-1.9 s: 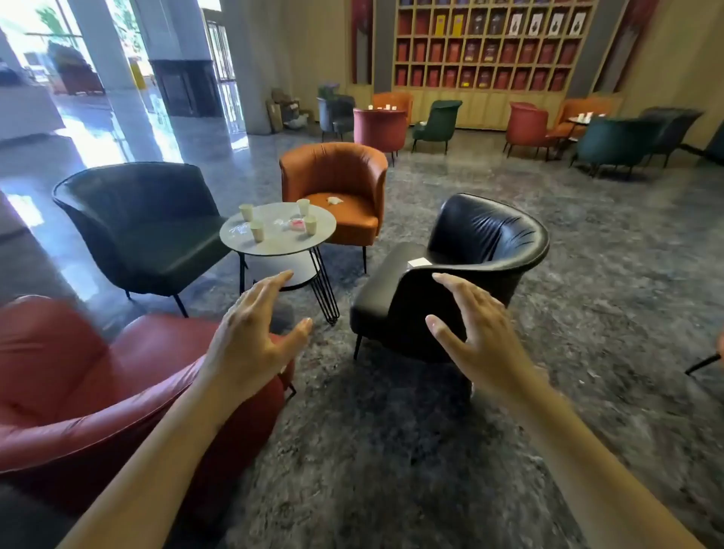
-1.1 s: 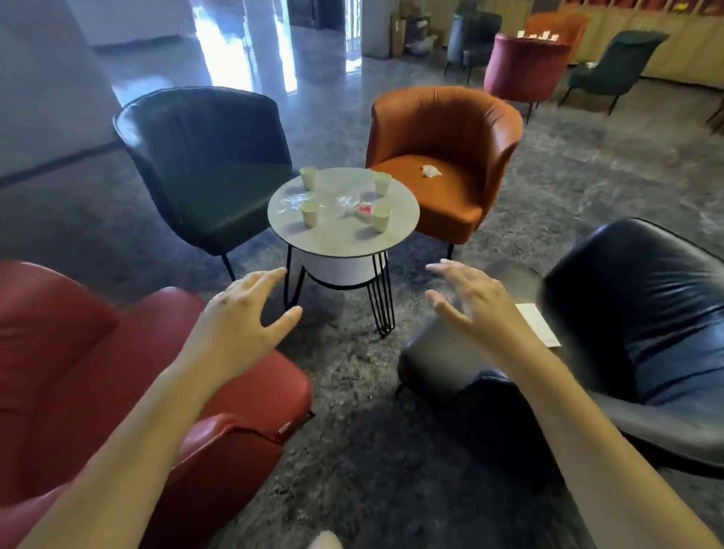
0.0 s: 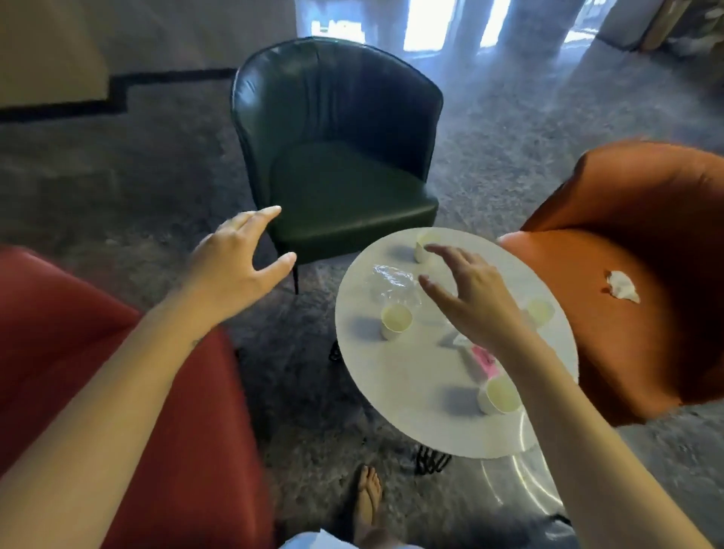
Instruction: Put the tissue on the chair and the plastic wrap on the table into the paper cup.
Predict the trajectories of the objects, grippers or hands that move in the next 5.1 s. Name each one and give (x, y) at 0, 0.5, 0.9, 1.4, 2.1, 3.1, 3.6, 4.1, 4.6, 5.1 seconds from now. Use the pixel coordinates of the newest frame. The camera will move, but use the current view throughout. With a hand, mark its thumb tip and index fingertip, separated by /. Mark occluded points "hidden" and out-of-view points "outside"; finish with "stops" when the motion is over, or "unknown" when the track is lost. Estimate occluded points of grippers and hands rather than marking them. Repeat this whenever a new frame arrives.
white tissue: hidden outside outside outside outside outside (335, 314) (460, 290) (409, 281) (406, 296)
clear plastic wrap: (394, 278) (394, 278) (394, 278) (394, 278) (394, 278) (394, 278) (394, 278) (394, 278) (394, 278) (407, 289)
left hand: (297, 253)/(277, 207) outside outside outside (28, 528)/(21, 534) (5, 439)/outside (337, 341)/(338, 303) (459, 289)/(450, 280) (398, 287)/(398, 259) (406, 300)/(412, 294)
right hand: (417, 271)/(422, 241) (91, 274)/(77, 245) outside outside (96, 476)/(53, 459) (0, 466)/outside (338, 316)/(329, 298) (449, 297)/(452, 289) (419, 288)/(413, 278) (412, 301)/(413, 297)

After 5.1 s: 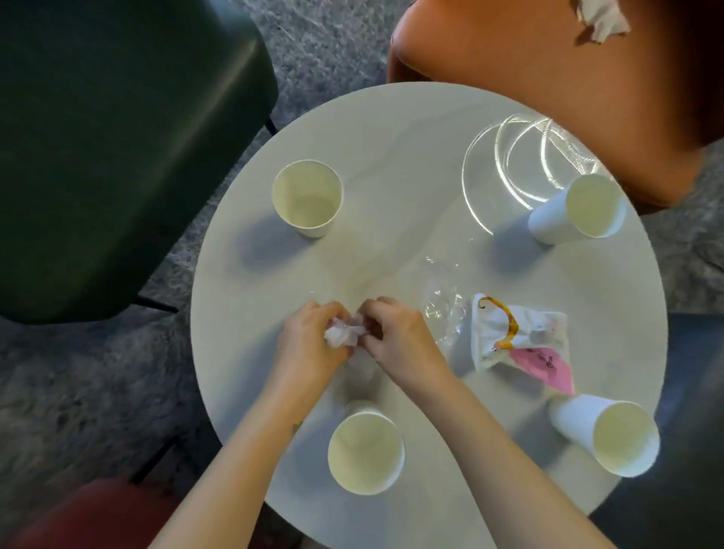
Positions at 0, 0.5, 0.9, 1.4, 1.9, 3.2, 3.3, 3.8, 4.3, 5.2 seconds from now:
white tissue: (344, 333) (365, 301) (366, 306) (388, 303) (353, 227) hidden hidden hidden hidden hidden
clear plastic wrap: (332, 307) (374, 312) (382, 323) (388, 283) (344, 216) (373, 207) (384, 223) (520, 188) (723, 135) hidden
clear plastic wrap: (441, 303) (435, 328) (431, 347) (402, 308) (354, 220) hidden hidden hidden hidden hidden
white paper cup: (308, 197) (308, 197) (308, 197) (308, 197) (308, 197) (363, 219) (379, 220) (530, 229) outside (572, 223)
white paper cup: (580, 209) (580, 209) (580, 209) (580, 209) (580, 209) (580, 209) (580, 209) (580, 209) (580, 209) (556, 240)
white paper cup: (365, 451) (365, 451) (365, 451) (365, 451) (365, 451) (365, 451) (365, 451) (365, 451) (365, 451) (371, 423)
left hand: (351, 344)/(354, 327) (350, 304)/(372, 290) (357, 313)/(385, 301) (409, 306)/(398, 295) (315, 248)/(300, 196) (373, 247)/(359, 183) (392, 248)/(375, 184) (510, 266)/(524, 195) (619, 235)/(641, 139) (402, 443)/(361, 387)
right hand: (362, 334)/(359, 326) (437, 335)/(433, 297) (448, 356)/(428, 331) (384, 325)/(383, 299) (364, 225)/(361, 213) (383, 226)/(352, 218) (413, 206)/(386, 176) (502, 244)/(464, 254) outside/(698, 177) (548, 245)/(562, 184)

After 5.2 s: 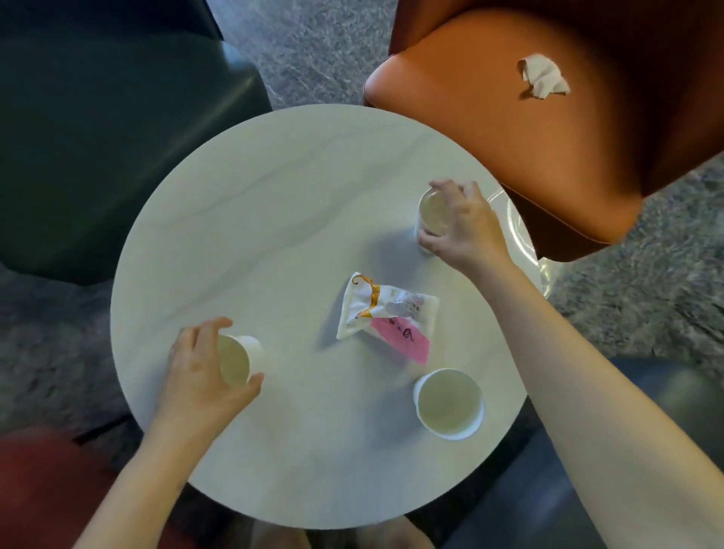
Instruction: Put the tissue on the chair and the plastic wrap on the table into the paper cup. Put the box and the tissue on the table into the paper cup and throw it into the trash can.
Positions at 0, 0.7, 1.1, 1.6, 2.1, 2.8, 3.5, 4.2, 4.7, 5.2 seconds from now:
clear plastic wrap: hidden (460, 423) (434, 420) (330, 418) (291, 351) (298, 297) stops
white paper cup: (437, 213) (457, 417) (435, 415) (337, 412) (294, 348) (299, 289) stops
white paper cup: (430, 230) (436, 412) hidden hidden hidden hidden hidden hidden hidden hidden
white paper cup: (448, 403) (448, 403) (407, 415) hidden hidden hidden hidden hidden hidden hidden
white paper cup: (235, 360) (346, 400) (349, 402) (323, 408) (291, 360) (308, 300) stops
white cardboard box: outside outside outside outside outside outside outside outside (609, 445) (315, 420)
left hand: (257, 381)/(230, 324) (354, 435)/(351, 371) (356, 454)/(350, 363) (330, 456)/(315, 369) (312, 382)/(285, 334) (335, 341)/(290, 271) outside outside (631, 476)/(628, 394) (292, 464)/(250, 394)
right hand: (418, 231)/(431, 181) (425, 428)/(456, 366) (399, 423)/(436, 368) (309, 440)/(330, 368) (299, 362)/(319, 307) (400, 352)/(409, 319) outside outside (604, 516)/(704, 427) (287, 493)/(299, 383)

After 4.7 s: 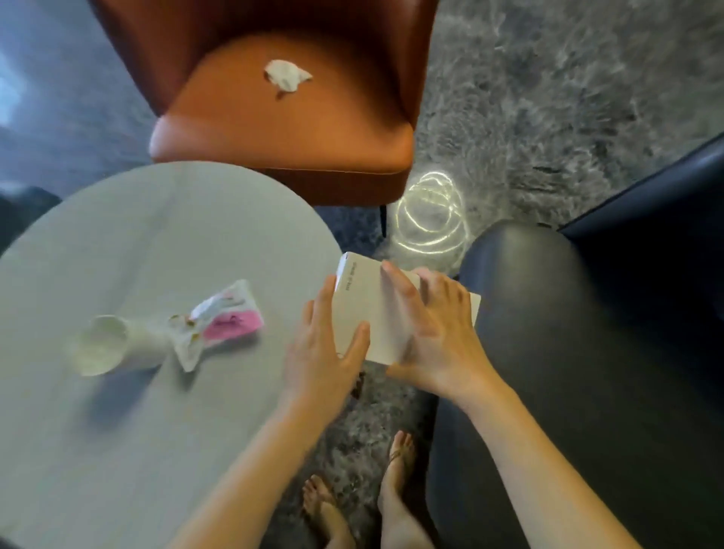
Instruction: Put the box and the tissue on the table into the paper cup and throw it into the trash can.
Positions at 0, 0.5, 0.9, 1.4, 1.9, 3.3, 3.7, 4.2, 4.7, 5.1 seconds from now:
crumpled white tissue: (286, 75) (286, 75) (286, 75) (286, 75) (286, 75) (270, 66) (273, 72) outside (158, 173) (103, 296)
white cardboard box: (387, 310) (174, 449) (182, 439) (186, 457) stops
left hand: (368, 321)/(338, 269) (142, 490)/(72, 460) (163, 487)/(119, 451) (78, 344)/(41, 289) (222, 84)/(188, 49) (272, 61)/(252, 57) (271, 62)/(258, 59) outside (142, 170)/(148, 143) (21, 317)/(35, 307)
right hand: (371, 360)/(390, 259) (167, 518)/(124, 424) (153, 509)/(123, 417) (115, 343)/(115, 283) (265, 75)/(263, 50) (281, 77)/(271, 51) (277, 65)/(267, 61) outside (218, 150)/(144, 141) (128, 314)/(83, 333)

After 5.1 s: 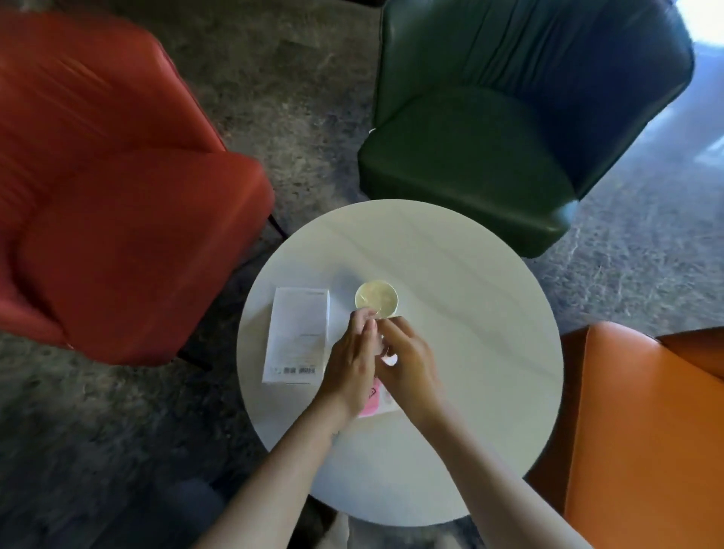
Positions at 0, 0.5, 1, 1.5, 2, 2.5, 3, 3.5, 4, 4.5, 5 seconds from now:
crumpled white tissue: (385, 351) (372, 307) (379, 306) (399, 315) (381, 321) (363, 326) (363, 326) (363, 326) (337, 308) (307, 287) (65, 133)
white paper cup: (377, 299) (377, 299) (387, 303) (402, 314) (359, 319) (359, 319) (359, 319) (359, 319) (359, 319) (306, 286) (60, 130)
pink and white packet: (377, 396) (377, 396) (385, 366) (310, 335) (291, 326) (290, 323) (291, 329) (301, 315) (308, 323) (249, 287) (35, 153)
white cardboard box: (296, 334) (296, 334) (296, 334) (296, 334) (296, 334) (296, 334) (306, 335) (286, 311) (290, 309) (224, 278) (17, 140)
left hand: (371, 318)/(388, 312) (381, 364)/(366, 347) (395, 374)/(359, 349) (318, 346)/(294, 341) (294, 328)/(255, 312) (284, 333)/(268, 318) (286, 328)/(280, 327) (289, 328)/(263, 320) (297, 324)/(267, 321) (233, 294)/(197, 300) (22, 151)/outside
right hand: (374, 356)/(362, 335) (368, 321)/(367, 300) (380, 323)/(378, 313) (404, 339)/(396, 303) (341, 355)/(336, 320) (287, 357)/(283, 317) (291, 366)/(288, 325) (289, 364)/(293, 326) (349, 342)/(346, 298) (313, 310)/(292, 267) (82, 165)/(57, 106)

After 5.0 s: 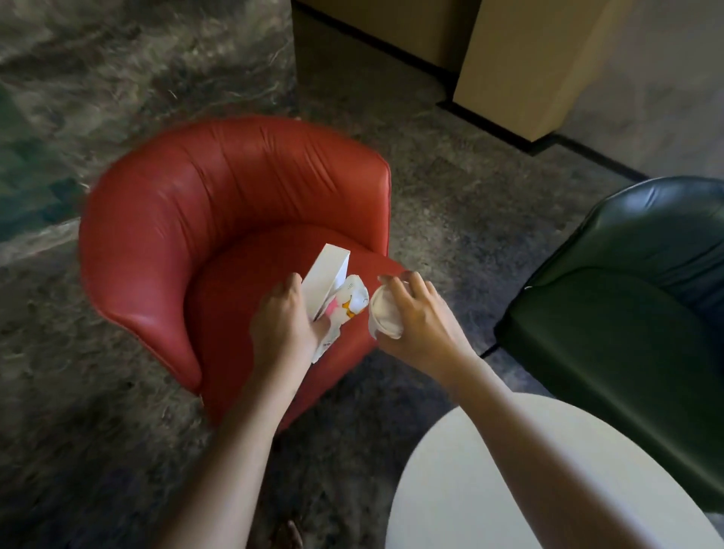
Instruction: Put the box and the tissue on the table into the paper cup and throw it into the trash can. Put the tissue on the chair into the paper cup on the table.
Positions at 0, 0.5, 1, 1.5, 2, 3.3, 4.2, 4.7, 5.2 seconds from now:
crumpled white tissue: (387, 311) (152, 180) outside outside outside outside hidden hidden hidden
white paper cup: (387, 311) (149, 180) outside outside outside outside hidden hidden hidden
pink and white packet: (343, 307) (115, 187) outside outside outside outside hidden hidden hidden
white cardboard box: (324, 280) (44, 136) outside outside outside outside hidden hidden hidden
left hand: (335, 304)/(297, 284) (100, 184)/(52, 173) outside outside outside outside unknown
right hand: (376, 333)/(380, 277) (160, 209)/(152, 158) outside outside outside outside outside unknown

